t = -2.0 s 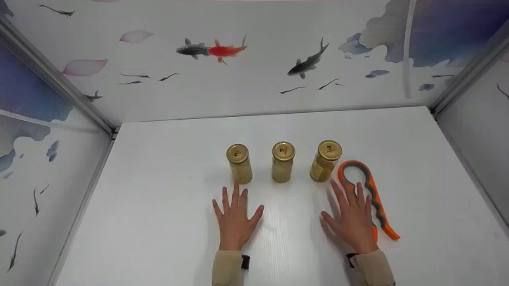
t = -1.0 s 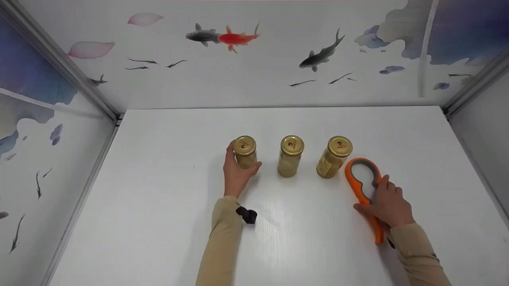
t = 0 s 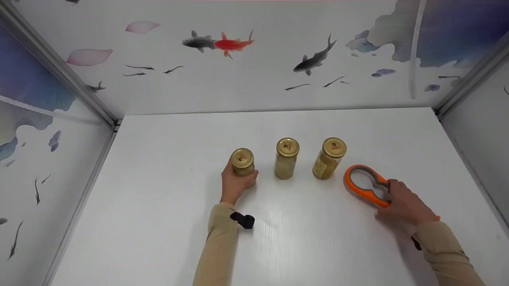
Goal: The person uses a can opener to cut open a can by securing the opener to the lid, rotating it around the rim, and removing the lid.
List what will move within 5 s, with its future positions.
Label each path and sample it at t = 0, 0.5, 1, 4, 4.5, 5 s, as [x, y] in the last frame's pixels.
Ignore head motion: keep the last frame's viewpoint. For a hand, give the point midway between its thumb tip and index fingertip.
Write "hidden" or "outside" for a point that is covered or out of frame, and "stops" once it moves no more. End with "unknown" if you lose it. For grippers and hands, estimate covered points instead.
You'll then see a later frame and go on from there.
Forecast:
orange and gray jar opener: [380, 193] [374, 194] [358, 191] [307, 210] [312, 207] [329, 201]
glass jar with pale yellow contents: [244, 170] [250, 181] [262, 187] hidden hidden [289, 208]
gold metal jar lid: [243, 158] [248, 169] [262, 176] [306, 210] [311, 207] [329, 200]
left hand: [253, 164] [262, 175] [274, 182] unknown
right hand: [383, 200] [382, 195] [365, 192] [321, 196] [321, 196] [340, 190]

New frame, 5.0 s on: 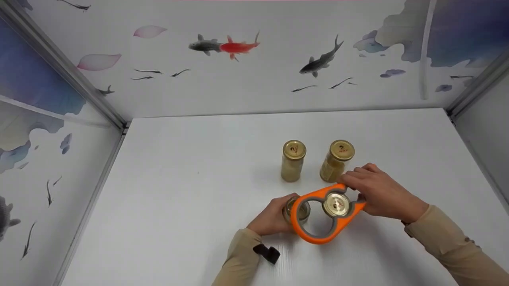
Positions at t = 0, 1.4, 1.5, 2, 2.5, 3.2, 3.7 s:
orange and gray jar opener: [336, 205] [376, 218] [374, 217] [356, 211] [337, 200] [325, 197] [321, 195]
glass jar with pale yellow contents: [296, 212] [249, 168] [248, 166] [243, 162] [240, 157] stops
gold metal jar lid: [336, 204] [375, 217] [373, 217] [356, 210] [337, 200] [324, 197] [320, 195]
left hand: [310, 218] [262, 170] [260, 168] [255, 162] [249, 153] [227, 159] [232, 173]
right hand: [348, 194] [386, 217] [384, 216] [370, 210] [353, 200] [341, 197] [336, 195]

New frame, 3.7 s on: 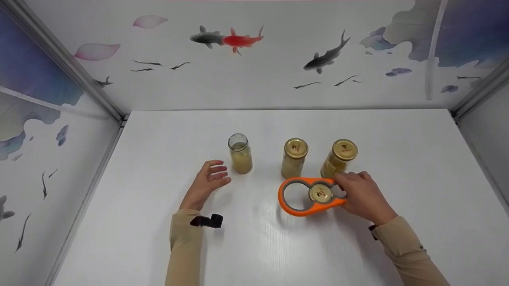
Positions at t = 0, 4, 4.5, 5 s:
orange and gray jar opener: [321, 194] [310, 191] [321, 192] [331, 195]
gold metal jar lid: [321, 194] hidden [266, 191] [254, 187]
right hand: [337, 195] [323, 192] [336, 196] [345, 198]

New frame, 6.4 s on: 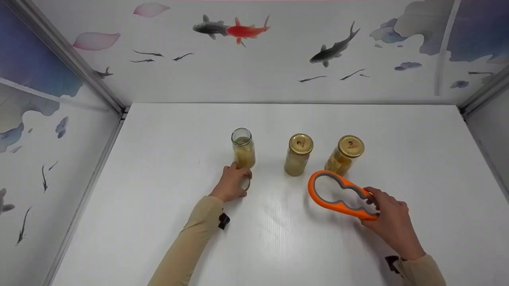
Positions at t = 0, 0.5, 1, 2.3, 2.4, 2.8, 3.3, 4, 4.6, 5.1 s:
orange and gray jar opener: [348, 198] [351, 199] [358, 200] [370, 206] [370, 206] [372, 205] [372, 203] [376, 194] [362, 181] [342, 178]
glass jar with pale yellow contents: [297, 160] [297, 160] [297, 160] [297, 159] [297, 159] [298, 159] [298, 160] [298, 171] [298, 180] [301, 185]
gold metal jar lid: [301, 144] [301, 144] [301, 144] [300, 143] [301, 143] [301, 143] [300, 147] [302, 158] [301, 167] [306, 174]
left hand: [253, 188] [255, 185] [267, 184] [302, 158] [304, 158] [306, 156] [307, 159] [308, 172] [309, 180] [313, 188]
right hand: [365, 204] [369, 206] [379, 207] [391, 218] [391, 218] [391, 217] [391, 215] [396, 206] [387, 193] [368, 188]

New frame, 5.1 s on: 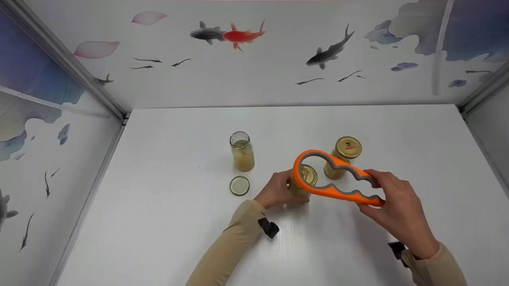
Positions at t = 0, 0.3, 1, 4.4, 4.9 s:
orange and gray jar opener: [340, 180] [328, 179] [320, 182] [317, 202] [338, 200]
gold metal jar lid: [305, 176] [306, 177] [308, 181] [314, 201] [336, 200]
right hand: [366, 189] [354, 187] [344, 187] [341, 195] [365, 201]

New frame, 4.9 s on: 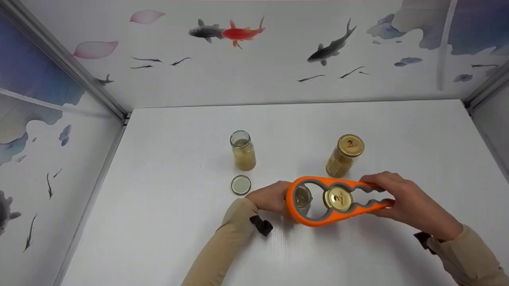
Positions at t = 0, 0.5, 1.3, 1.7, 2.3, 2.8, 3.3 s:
orange and gray jar opener: [340, 199] [347, 207] [348, 210] [347, 213] [346, 215] stops
glass jar with pale yellow contents: hidden hidden [292, 173] [291, 166] [291, 156] stops
gold metal jar lid: [338, 199] [345, 207] [345, 210] [344, 213] [343, 215] stops
right hand: [368, 200] [373, 210] [372, 213] [370, 216] [369, 218] stops

